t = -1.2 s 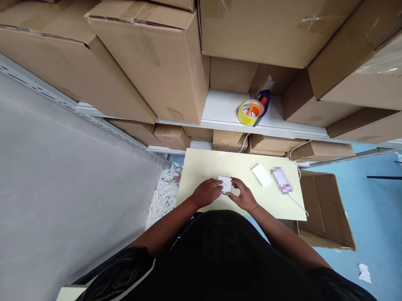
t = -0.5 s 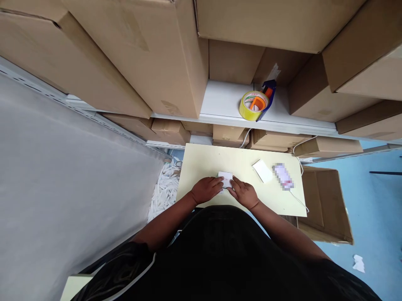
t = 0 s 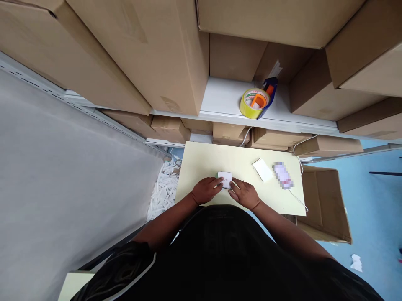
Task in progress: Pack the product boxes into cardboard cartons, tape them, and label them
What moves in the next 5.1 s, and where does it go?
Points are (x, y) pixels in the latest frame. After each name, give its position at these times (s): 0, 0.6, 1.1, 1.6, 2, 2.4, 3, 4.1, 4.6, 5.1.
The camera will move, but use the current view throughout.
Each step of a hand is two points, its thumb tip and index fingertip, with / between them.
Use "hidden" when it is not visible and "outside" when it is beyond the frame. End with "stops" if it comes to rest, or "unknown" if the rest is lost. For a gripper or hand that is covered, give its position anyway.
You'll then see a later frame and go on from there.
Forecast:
green and white product box: (225, 181) (225, 182) (210, 166) (197, 151) (200, 150) stops
blue and orange tape dispenser: (258, 100) (258, 100) (258, 100) (258, 100) (258, 100) (258, 100) (253, 114) (243, 183) (249, 171) (249, 171)
left hand: (219, 189)/(222, 186) (221, 191)/(222, 183) (207, 175)/(203, 162) (195, 159)/(193, 147) (187, 174)/(185, 167) (191, 189)/(191, 184) (206, 212)/(205, 206) (200, 224)/(202, 218) (205, 258)/(203, 251) outside
right hand: (229, 190)/(229, 183) (231, 191)/(233, 179) (211, 177)/(212, 164) (196, 163)/(200, 151) (214, 180)/(215, 173) (237, 168)/(239, 167) (256, 127)/(261, 120) (244, 208)/(246, 199) (226, 208)/(223, 197) (203, 271)/(201, 257)

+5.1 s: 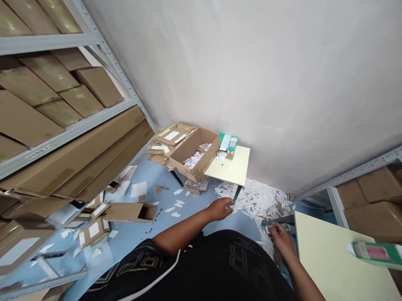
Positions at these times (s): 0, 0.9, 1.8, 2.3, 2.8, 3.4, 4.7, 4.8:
small cardboard carton with white labels: (172, 135) (172, 135) (169, 138) (171, 137) (167, 121) (165, 127) (319, 275) (326, 267)
left hand: (232, 210)/(234, 206) (167, 158)/(169, 157) (164, 146)/(170, 145) (164, 148)/(173, 142) (158, 128)/(161, 126) (138, 115)/(150, 117) (311, 231)/(318, 228) (322, 232)/(330, 229)
right hand: (270, 226)/(269, 224) (203, 164)/(205, 166) (181, 151)/(186, 154) (175, 154)/(181, 157) (173, 154)/(178, 157) (184, 134)/(197, 131) outside outside

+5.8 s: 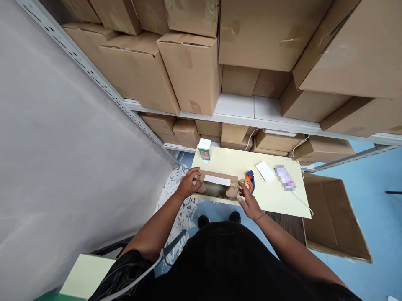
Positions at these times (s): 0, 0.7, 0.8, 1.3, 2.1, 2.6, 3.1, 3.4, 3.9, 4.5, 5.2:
blue and orange tape dispenser: (249, 181) (249, 181) (249, 181) (247, 183) (229, 176) (221, 180) (226, 180) (223, 189) (223, 190) (252, 196) (259, 212)
small cardboard carton with white labels: (217, 186) (219, 185) (218, 184) (219, 184) (213, 190) (214, 195) (217, 193) (217, 198) (218, 199) (226, 193) (228, 192)
left hand: (200, 181)/(201, 176) (203, 181)/(205, 176) (204, 182)/(207, 177) (210, 183)/(211, 181) (203, 174)/(211, 178) (202, 179)/(205, 181) (201, 182)/(201, 186) (205, 186)/(207, 177) (215, 208)/(215, 182) (216, 205)/(218, 180) (217, 206)/(217, 179)
right hand: (238, 197)/(238, 182) (237, 186)/(239, 179) (240, 186)/(240, 180) (249, 185)/(252, 184) (235, 184)/(230, 171) (228, 189)/(221, 177) (232, 189)/(226, 177) (230, 196)/(225, 185) (231, 197)/(226, 186) (259, 203)/(254, 191) (261, 209)/(257, 204)

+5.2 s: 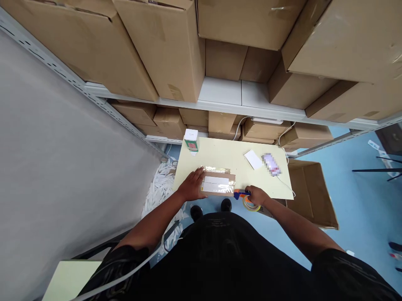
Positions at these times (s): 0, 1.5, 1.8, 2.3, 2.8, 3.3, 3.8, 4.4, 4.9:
blue and orange tape dispenser: (247, 198) (252, 182) stops
small cardboard carton with white labels: (217, 183) (218, 175) (221, 173) (221, 177) (220, 179) (221, 175) (219, 185) (193, 265) outside
left hand: (207, 198)/(206, 171) (203, 177)/(200, 173) (204, 168)/(205, 166) (204, 187)/(206, 174) (207, 182)/(206, 175) (203, 179)/(192, 169) (204, 205)/(201, 200) outside outside

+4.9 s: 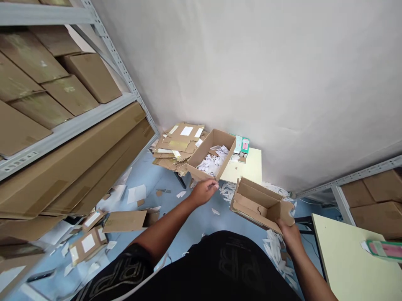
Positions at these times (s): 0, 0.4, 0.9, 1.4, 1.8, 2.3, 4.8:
green and white product box: (384, 249) (384, 249) (384, 249) (384, 249) (384, 249) (384, 249) outside
small cardboard carton with white labels: (261, 206) (252, 183) (251, 163) (246, 166) (244, 169) (252, 173) outside
handful of white paper scraps: hidden hidden hidden hidden (211, 144) (247, 170) (383, 265)
left hand: (218, 186)/(220, 185) (212, 162)/(211, 158) (215, 160)/(213, 156) (216, 155)/(214, 153) (209, 146)/(212, 143) (244, 174)/(256, 166) outside
right hand: (276, 218)/(277, 220) (266, 195)/(267, 198) (263, 177)/(262, 180) (258, 181)/(260, 186) (256, 183)/(258, 188) (263, 192)/(264, 194) outside

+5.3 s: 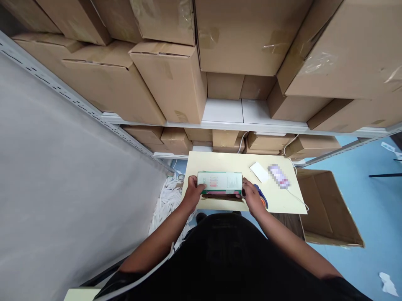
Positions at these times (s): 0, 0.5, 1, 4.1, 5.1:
green and white product box: (220, 182) (222, 188) (223, 188) outside outside
small cardboard carton with white labels: (221, 196) (221, 196) (222, 191) hidden outside
left hand: (203, 185)/(197, 182) (207, 189)/(206, 188) (205, 192)/(205, 186) outside outside
right hand: (242, 184)/(237, 179) (236, 191)/(237, 192) (247, 197)/(246, 190) outside outside

